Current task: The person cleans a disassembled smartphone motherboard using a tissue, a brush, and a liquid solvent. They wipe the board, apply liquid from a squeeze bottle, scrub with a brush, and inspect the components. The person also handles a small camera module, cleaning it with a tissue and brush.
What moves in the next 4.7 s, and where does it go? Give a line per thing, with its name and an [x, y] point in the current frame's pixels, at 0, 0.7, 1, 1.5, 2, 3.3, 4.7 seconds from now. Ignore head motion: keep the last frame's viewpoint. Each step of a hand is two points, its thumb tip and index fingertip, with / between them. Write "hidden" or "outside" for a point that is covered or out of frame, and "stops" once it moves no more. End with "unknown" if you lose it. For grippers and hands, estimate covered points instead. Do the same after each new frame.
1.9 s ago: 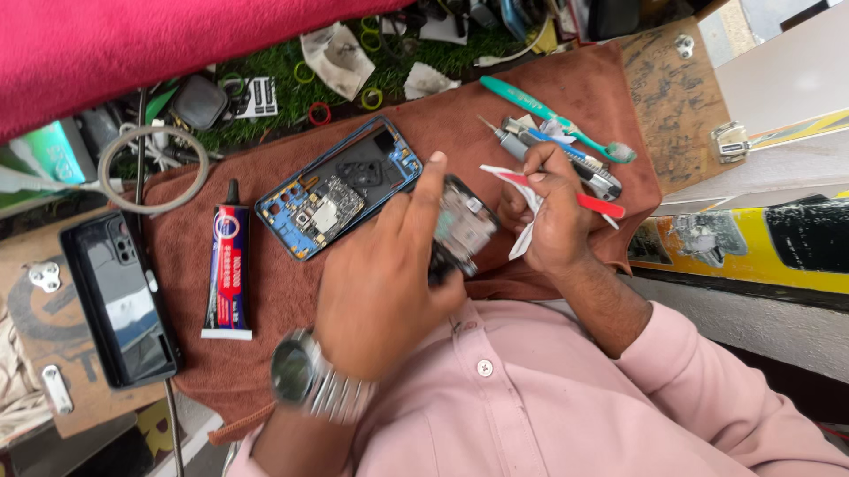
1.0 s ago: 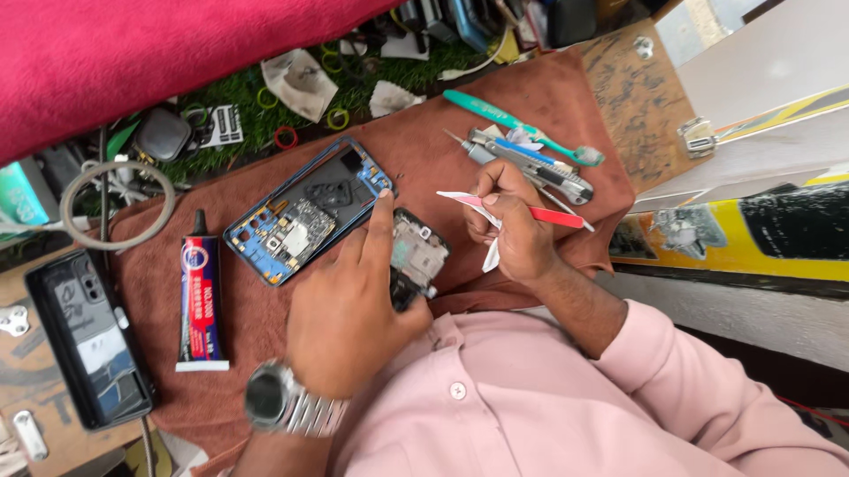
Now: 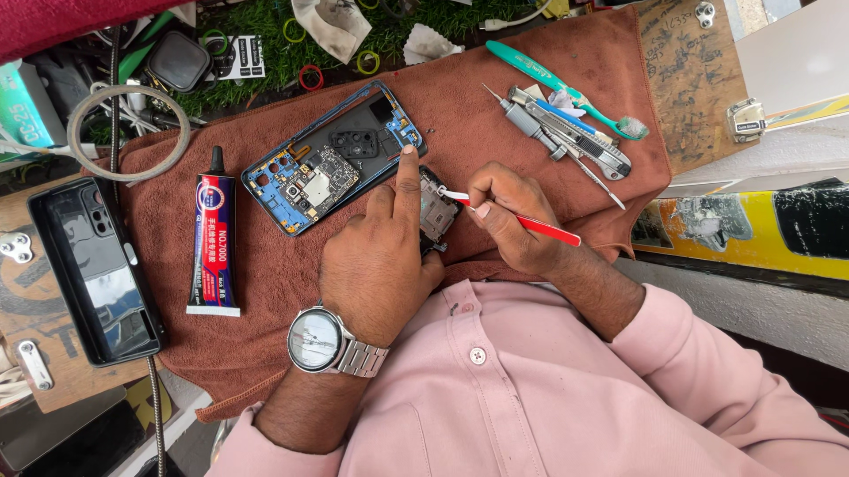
phone body with black battery: [422, 215] [433, 213] [439, 212] [447, 211] [451, 212] [424, 230] [424, 230]
red tweezers: [517, 219] [574, 174] [585, 175] [595, 165] [591, 158] [563, 229] [554, 206]
white cleaning tissue: [451, 196] [529, 193] [538, 193] [551, 191] [554, 185] [530, 262] [530, 137]
left hand: [429, 262]/[404, 147] [505, 348]/[530, 201] [538, 396]/[582, 238] [470, 262]/[434, 139] [459, 259]/[459, 151] [461, 248]/[460, 233] [259, 188]/[246, 184]
right hand: [479, 206]/[480, 207] [542, 159]/[531, 154] [551, 158]/[538, 156] [565, 149]/[556, 143] [571, 140]/[562, 138] [537, 222]/[515, 219] [540, 199]/[524, 183]

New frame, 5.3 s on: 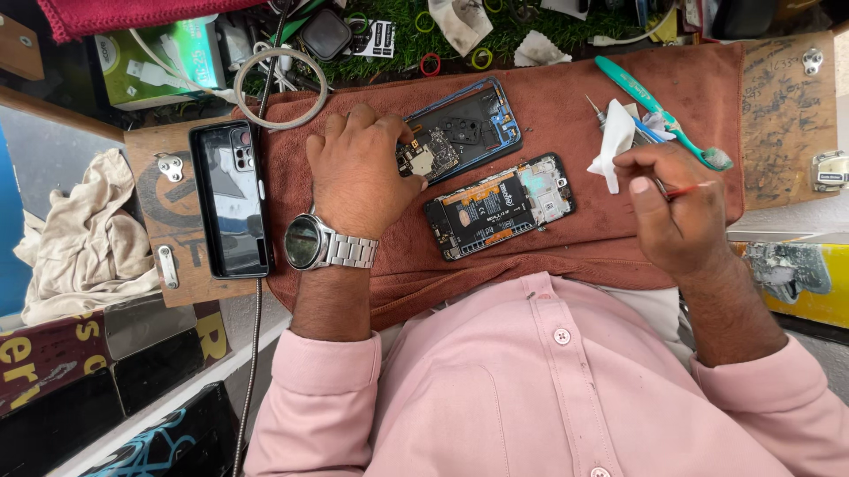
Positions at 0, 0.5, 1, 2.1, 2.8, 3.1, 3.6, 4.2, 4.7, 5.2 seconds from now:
red tweezers: [679, 191] [686, 188] [684, 199] [553, 153] [518, 152] [515, 152] [511, 150] [568, 132] [663, 188] [604, 231]
smartphone motherboard: [427, 155] [427, 157] [448, 149] [403, 106] [401, 106] [404, 107] [406, 108] [413, 101] [527, 196] [542, 285]
left hand: [414, 186]/[405, 140] [411, 188]/[411, 138] [454, 157]/[450, 141] [403, 89]/[403, 93] [412, 111]/[408, 101] [414, 111]/[411, 101] [416, 112]/[414, 104] [423, 106]/[421, 95] [544, 208]/[541, 188] [557, 302]/[562, 273]
right hand: [636, 176]/[625, 166] [691, 164]/[632, 176] [685, 200]/[632, 184] [516, 181]/[534, 164] [492, 184]/[508, 155] [497, 180]/[504, 156] [497, 177]/[500, 154] [529, 146]/[541, 130] [639, 233]/[670, 171] [617, 259]/[600, 223]

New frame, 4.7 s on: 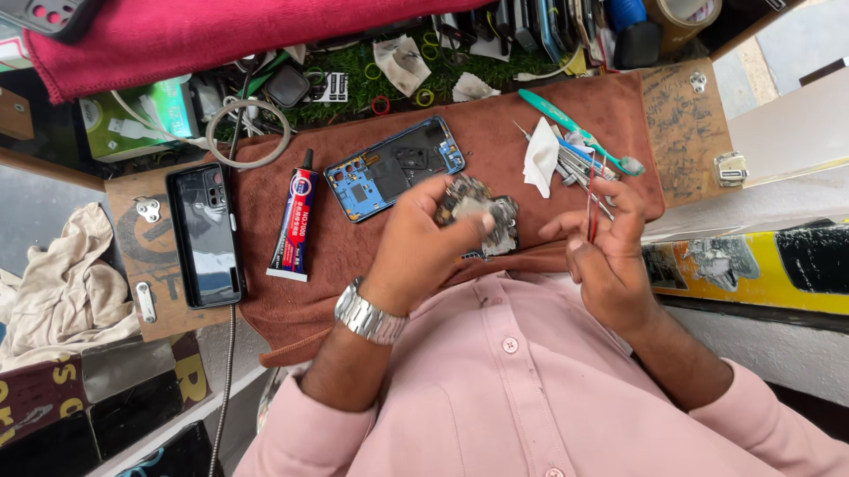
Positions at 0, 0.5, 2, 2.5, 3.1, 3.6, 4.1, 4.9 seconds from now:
red tweezers: [592, 201] [546, 240] [550, 317] [554, 316] [548, 315] [543, 316] [537, 317] [576, 320]
smartphone motherboard: [475, 212] [494, 287] [493, 323] [498, 323] [491, 325] stops
left hand: [489, 221]/[486, 204] [507, 299]/[510, 276] [512, 336]/[507, 313] [512, 338]/[505, 322] [502, 333]/[508, 318] [496, 325]/[505, 313] [494, 315]/[499, 308] [500, 318]/[506, 315]
right hand: [578, 241]/[594, 187] [559, 263]/[544, 234] [558, 329]/[557, 311] [561, 326]/[558, 312] [553, 326]/[550, 312] [541, 325]/[541, 310] [539, 327]/[535, 310] [524, 325]/[522, 300]

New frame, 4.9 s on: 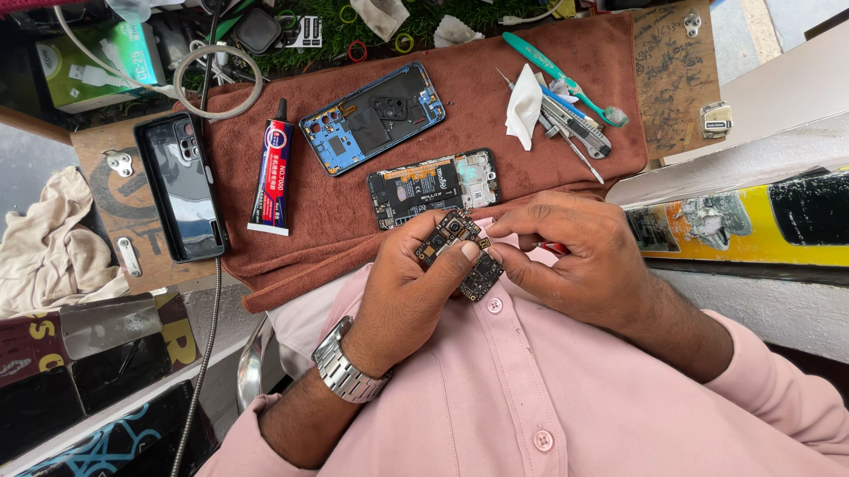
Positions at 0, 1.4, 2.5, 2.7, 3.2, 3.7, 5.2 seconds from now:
red tweezers: [550, 246] [544, 198] [486, 121] stops
smartphone motherboard: [459, 254] [351, 131] stops
small camera module: [483, 240] [517, 163] [392, 179] [374, 181] [369, 172] [366, 171] [351, 183]
blue-handled brush: [564, 105] [564, 105] [561, 96] [560, 99] [561, 97] [566, 106] [551, 75]
left hand: [471, 246]/[479, 245] [481, 178]/[480, 143] [379, 192]/[386, 185] [366, 183]/[378, 173] [359, 173]/[370, 169] [365, 180]/[362, 169] [368, 259]/[346, 256]
right hand: [497, 254]/[495, 227] [530, 157]/[524, 177] [551, 101]/[552, 81] [568, 119]/[573, 107] [617, 118]/[608, 109] [573, 133]/[584, 110] [540, 70]/[541, 64]

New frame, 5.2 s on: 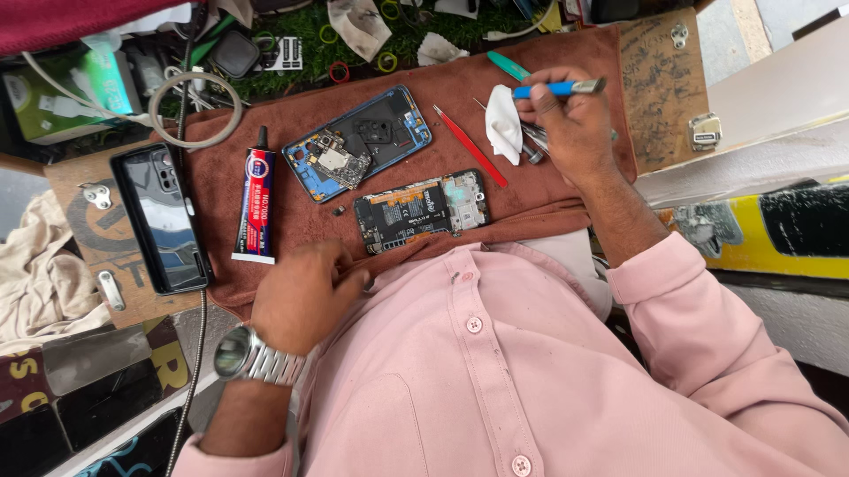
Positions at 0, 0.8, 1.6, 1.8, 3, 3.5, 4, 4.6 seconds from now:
white cleaning tissue: [501, 123] [549, 133] [543, 141] [515, 114] [438, 96] stops
blue-handled brush: [544, 90] [669, 78] [636, 12] outside [580, 241] [589, 256] [602, 260] [640, 73]
brown towel: [411, 170] [408, 169] [413, 171] [410, 173] [424, 168] [417, 166] [418, 171] [431, 180]
black phone case: [161, 219] [161, 219] [161, 219] [161, 219] [161, 219] [161, 219] [161, 219] [174, 182]
left hand: [361, 281]/[339, 277] [338, 285]/[333, 260] [433, 269]/[430, 263] [434, 279]/[428, 273] [367, 314]/[355, 290] [273, 336]/[287, 303] [270, 359]/[270, 359] [253, 245]/[237, 230]
right hand: [532, 86]/[534, 80] [689, 47]/[669, 59] [596, 36]/[590, 26] [573, 24]/[572, 26] [567, 250]/[563, 220] [583, 256]/[586, 232] [597, 268]/[604, 268] [635, 100]/[649, 84]

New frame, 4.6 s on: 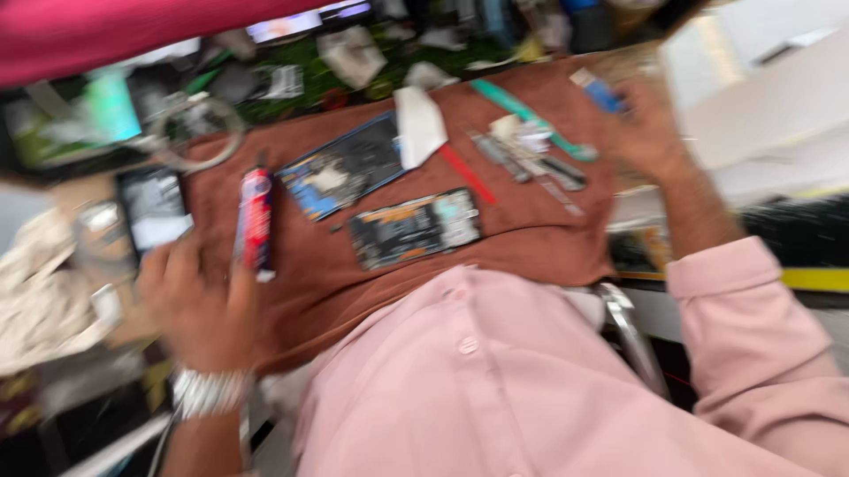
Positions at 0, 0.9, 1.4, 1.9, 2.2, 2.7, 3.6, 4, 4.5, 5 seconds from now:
blue-handled brush: [601, 93] [579, 68] [583, 76] stops
brown towel: [411, 199] [388, 197] stops
black phone case: [155, 212] [51, 212] [78, 172] [85, 180] [87, 179] [98, 211] stops
translucent squeeze bottle: hidden hidden hidden hidden hidden [466, 232] [462, 256] [463, 253] [463, 243] [536, 193]
translucent nozzle cap: hidden hidden hidden hidden hidden [515, 200] [439, 223] [442, 220] [432, 207] [88, 134]
left hand: [237, 270]/[220, 256] [123, 233]/outside [134, 207]/[41, 202] [140, 198]/[16, 182] [117, 191]/[19, 164] [463, 270]/[464, 190] [450, 247]/[459, 220] [458, 240]/[456, 230] [449, 216]/[456, 199] [100, 155]/[159, 169]
right hand: [601, 117]/[612, 101] [596, 94]/[606, 81] [601, 69]/[611, 55] unknown

